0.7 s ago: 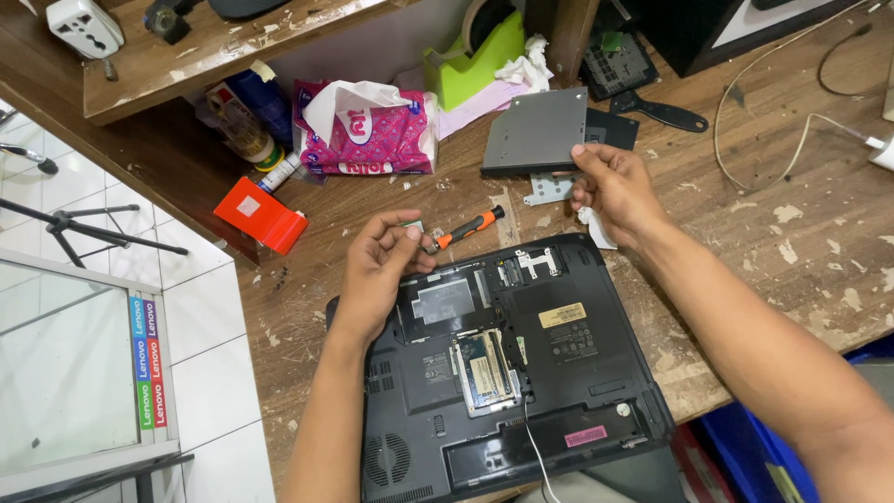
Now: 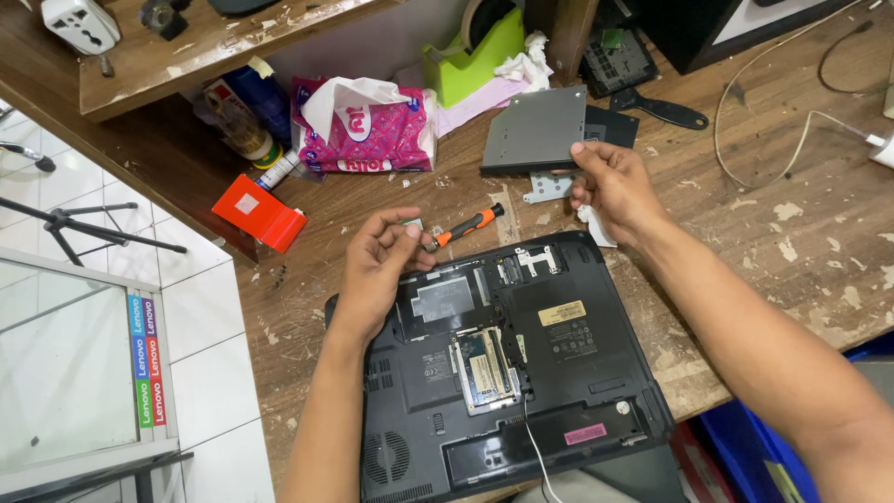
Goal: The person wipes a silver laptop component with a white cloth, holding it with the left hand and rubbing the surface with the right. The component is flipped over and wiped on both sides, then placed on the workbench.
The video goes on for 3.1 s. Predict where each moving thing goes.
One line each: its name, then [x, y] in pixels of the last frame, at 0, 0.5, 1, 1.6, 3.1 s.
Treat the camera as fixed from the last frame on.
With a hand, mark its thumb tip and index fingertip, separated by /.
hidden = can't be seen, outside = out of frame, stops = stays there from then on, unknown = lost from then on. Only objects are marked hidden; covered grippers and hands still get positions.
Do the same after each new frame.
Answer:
small white wiping cloth: [596, 226] [595, 226] [597, 228] [624, 236] [624, 236]
right hand: [577, 147]/[568, 156] [576, 147]/[569, 156] [578, 148]/[571, 158] [577, 156]/[590, 147] [555, 185]/[555, 182]

